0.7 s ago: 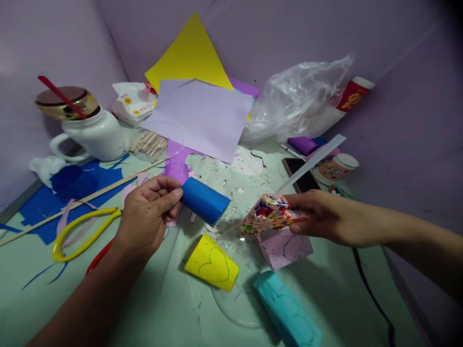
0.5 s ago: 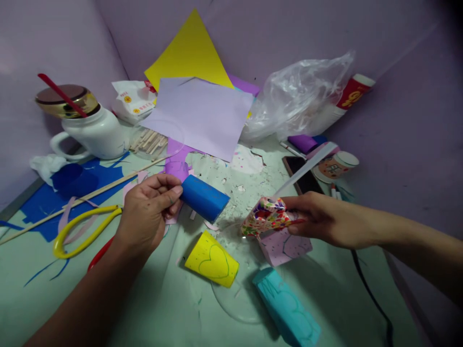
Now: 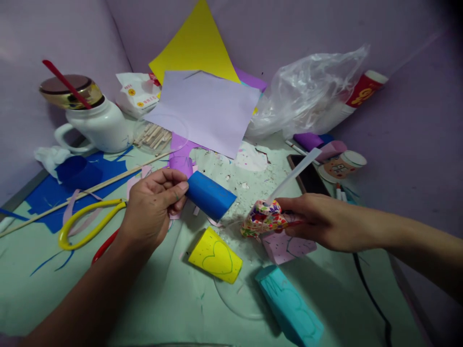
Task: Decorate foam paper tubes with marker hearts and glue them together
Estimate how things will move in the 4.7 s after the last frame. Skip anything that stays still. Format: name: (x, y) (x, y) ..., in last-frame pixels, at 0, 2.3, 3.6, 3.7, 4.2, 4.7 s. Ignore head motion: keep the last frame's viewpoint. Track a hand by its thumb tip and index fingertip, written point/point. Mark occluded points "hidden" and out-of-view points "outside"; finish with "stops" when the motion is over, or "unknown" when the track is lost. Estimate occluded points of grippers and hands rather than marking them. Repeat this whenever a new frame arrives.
floral patterned hot glue gun: (269, 218) (303, 185) (352, 237) (348, 236) (338, 238) (350, 246)
dark blue foam tube: (211, 196) (219, 204) (253, 224) stops
left hand: (192, 187)/(183, 180) (201, 194)/(196, 181) (246, 207)/(238, 203) (246, 205)/(238, 201) (249, 206)/(238, 200) (245, 204)/(237, 193)
right hand: (288, 232)/(273, 228) (310, 204)/(295, 199) (353, 248)/(340, 241) (349, 246)/(338, 239) (348, 252)/(338, 252) (304, 244)/(293, 230)

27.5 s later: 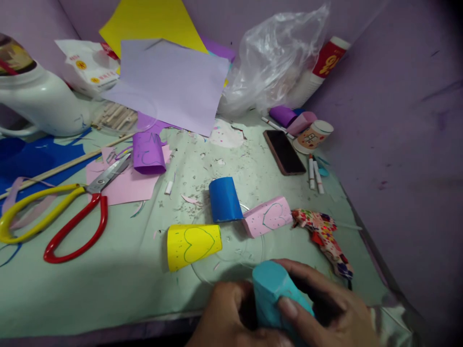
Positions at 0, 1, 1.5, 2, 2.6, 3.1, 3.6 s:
turquoise foam tube: (281, 301) (279, 283) (270, 278) (261, 273) (259, 272) (261, 280) (261, 280)
left hand: outside/(287, 316) (212, 314)/(227, 295) (219, 311)/(220, 316) (217, 312)/(225, 307) (220, 297)/(229, 294) (219, 291)/(224, 291) (220, 271)/(224, 255)

